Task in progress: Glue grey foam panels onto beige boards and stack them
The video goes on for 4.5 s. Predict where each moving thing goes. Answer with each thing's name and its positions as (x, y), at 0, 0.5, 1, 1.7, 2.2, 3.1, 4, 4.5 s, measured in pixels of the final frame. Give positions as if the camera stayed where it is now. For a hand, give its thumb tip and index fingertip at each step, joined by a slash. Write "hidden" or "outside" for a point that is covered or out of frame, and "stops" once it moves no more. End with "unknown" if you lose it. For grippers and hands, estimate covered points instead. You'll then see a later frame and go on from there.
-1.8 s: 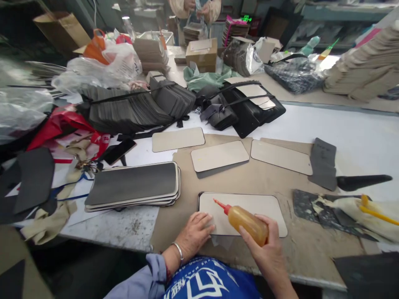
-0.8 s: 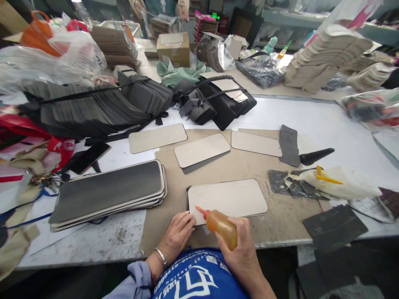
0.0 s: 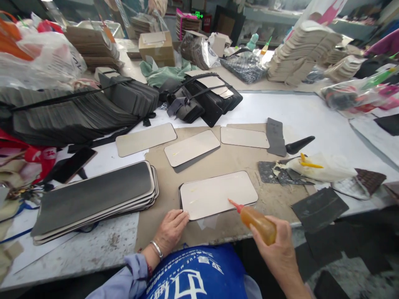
amber glue bottle with red nozzle: (257, 223) (270, 202) (304, 214) (311, 205) (329, 217) (298, 217) (230, 197) (215, 219)
beige rounded board: (219, 195) (220, 193) (246, 179) (277, 153) (276, 151) (241, 160) (234, 161) (234, 161)
left hand: (183, 223)/(192, 219) (185, 214)/(197, 211) (222, 188)/(219, 194) (267, 130)/(265, 133) (255, 151)/(263, 149) (215, 172)/(217, 174) (190, 220)/(194, 215) (183, 224)/(189, 219)
right hand: (254, 227)/(264, 219) (266, 205)/(276, 199) (311, 213)/(302, 204) (328, 206)/(308, 198) (350, 220)/(324, 209) (317, 217)/(296, 209) (228, 200)/(235, 191) (215, 224)/(220, 212)

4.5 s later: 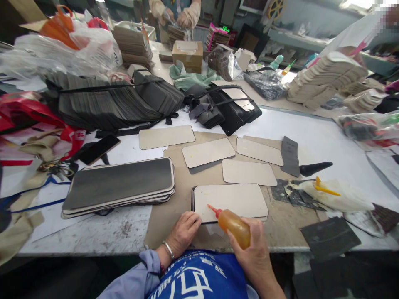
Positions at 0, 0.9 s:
amber glue bottle with red nozzle: (234, 227) (277, 235)
right hand: (233, 231)/(240, 221) (271, 239)/(282, 231)

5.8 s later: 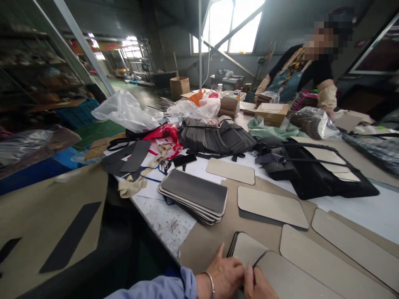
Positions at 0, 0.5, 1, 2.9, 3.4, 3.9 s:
beige rounded board: hidden hidden outside hidden (279, 278) (279, 278)
left hand: (246, 281)/(246, 277) outside/(246, 277) (244, 268)/(247, 270) (134, 172)/(136, 174) (133, 163)/(124, 163) (160, 192)/(164, 177)

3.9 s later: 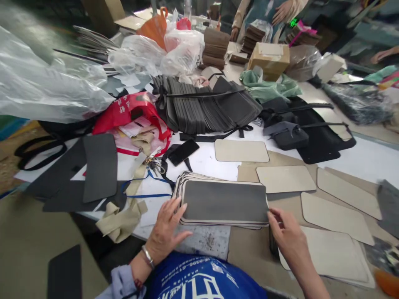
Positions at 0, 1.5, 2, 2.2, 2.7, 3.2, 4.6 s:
left hand: (188, 228)/(187, 207) (209, 205)/(216, 190) (215, 210)/(215, 186) (215, 210)/(216, 186) (214, 226)/(215, 190) (203, 222)/(208, 198) (210, 206)/(216, 184)
right hand: (269, 216)/(269, 210) (249, 204)/(255, 187) (233, 200)/(237, 182) (233, 199)/(237, 181) (250, 194)/(255, 177) (259, 198)/(261, 188) (230, 200)/(233, 181)

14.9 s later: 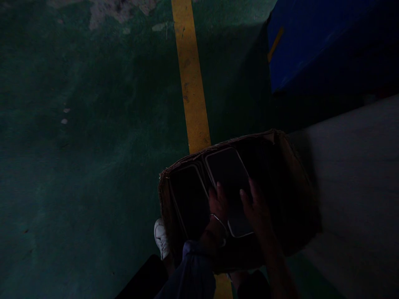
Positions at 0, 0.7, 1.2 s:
left hand: (222, 185)/(220, 185) (229, 178)/(226, 163) (235, 177)/(234, 162)
right hand: (243, 192)/(250, 180) (240, 193)/(256, 186) (233, 186)/(242, 179)

